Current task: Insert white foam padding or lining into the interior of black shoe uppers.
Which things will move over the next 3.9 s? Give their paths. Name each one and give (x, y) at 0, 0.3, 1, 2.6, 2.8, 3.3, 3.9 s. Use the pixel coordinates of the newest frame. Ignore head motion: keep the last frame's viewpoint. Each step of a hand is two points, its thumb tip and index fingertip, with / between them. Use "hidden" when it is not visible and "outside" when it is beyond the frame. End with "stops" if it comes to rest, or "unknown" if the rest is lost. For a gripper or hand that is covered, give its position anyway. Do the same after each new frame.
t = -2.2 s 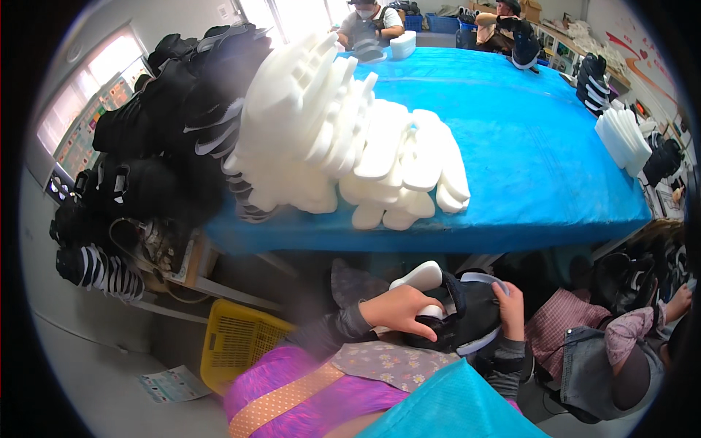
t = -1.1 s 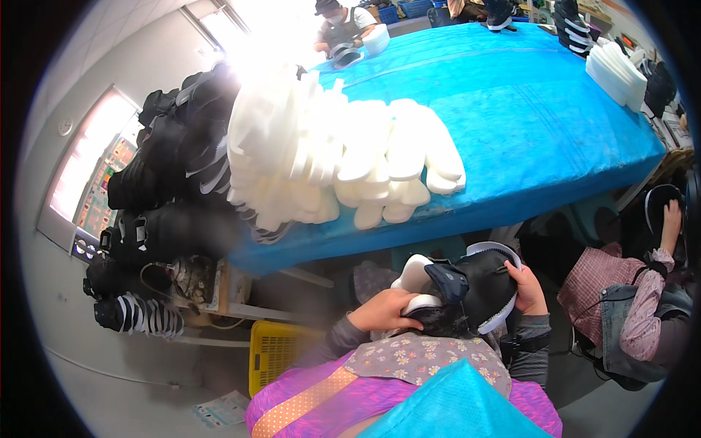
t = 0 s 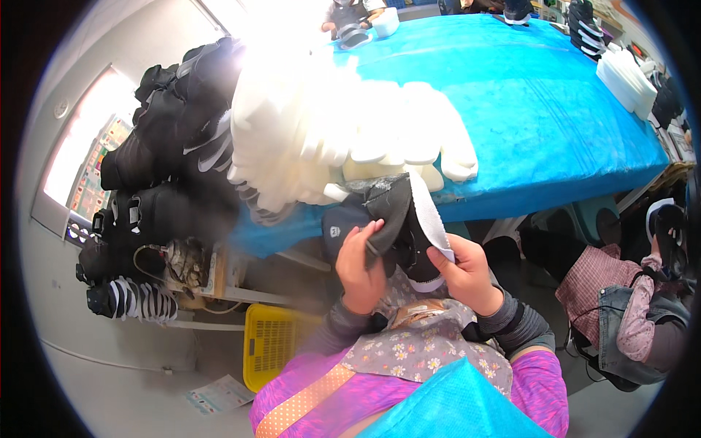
black shoe upper: (392, 228) (398, 233) (411, 266) (444, 276) (448, 269) (480, 263) (514, 262)
white foam padding: hidden hidden (353, 259) (435, 288) (432, 275) (492, 244) (476, 225)
left hand: (384, 245)/(369, 223) (316, 235)/(335, 230) (269, 231)/(278, 229) (440, 253)/(447, 240) (447, 256)/(455, 250) (382, 240)/(406, 253) (404, 295)/(402, 295)
right hand: (429, 254)/(422, 240) (466, 250)/(455, 241) (515, 282)/(504, 269) (582, 262)/(564, 239) (577, 251)/(559, 233) (587, 251)/(578, 237) (588, 246)/(575, 233)

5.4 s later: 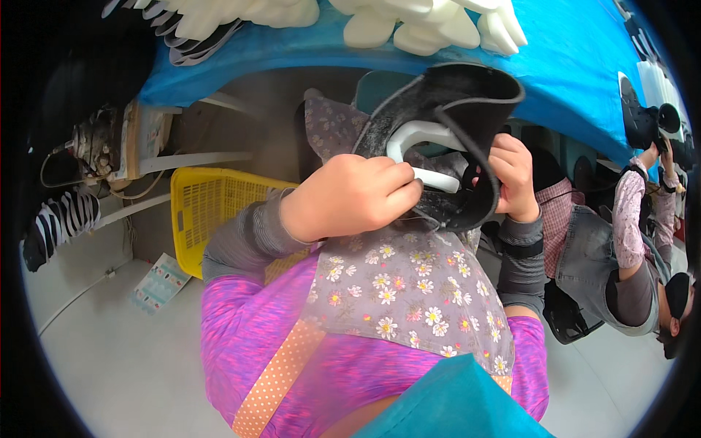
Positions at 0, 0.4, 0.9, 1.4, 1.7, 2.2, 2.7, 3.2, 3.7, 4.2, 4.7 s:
black shoe upper: (444, 148) (478, 186) (433, 139) (402, 86) (404, 85) (399, 94) (395, 110) (396, 121) (400, 119) (402, 125) (408, 124)
white foam padding: (416, 151) (446, 163) (398, 119) (368, 75) hidden hidden hidden hidden hidden hidden hidden
left hand: (391, 200)/(412, 185) (406, 235)/(437, 228) (388, 221)/(407, 205) (391, 137)/(395, 129) (399, 127)/(408, 113) (396, 125)/(404, 107) (406, 88)/(405, 77) (408, 91)/(400, 79) (409, 90)/(408, 77) (415, 93)/(415, 81) (417, 96)/(418, 85)
right hand: (476, 183)/(487, 170) (469, 218)/(468, 195) (456, 159)/(446, 142) (430, 125)/(428, 96) (430, 124)/(430, 103) (422, 126)/(428, 105) (414, 97)/(413, 90) (412, 92)/(412, 97) (413, 94)/(420, 106) (413, 95)/(419, 106) (419, 96)/(423, 105)

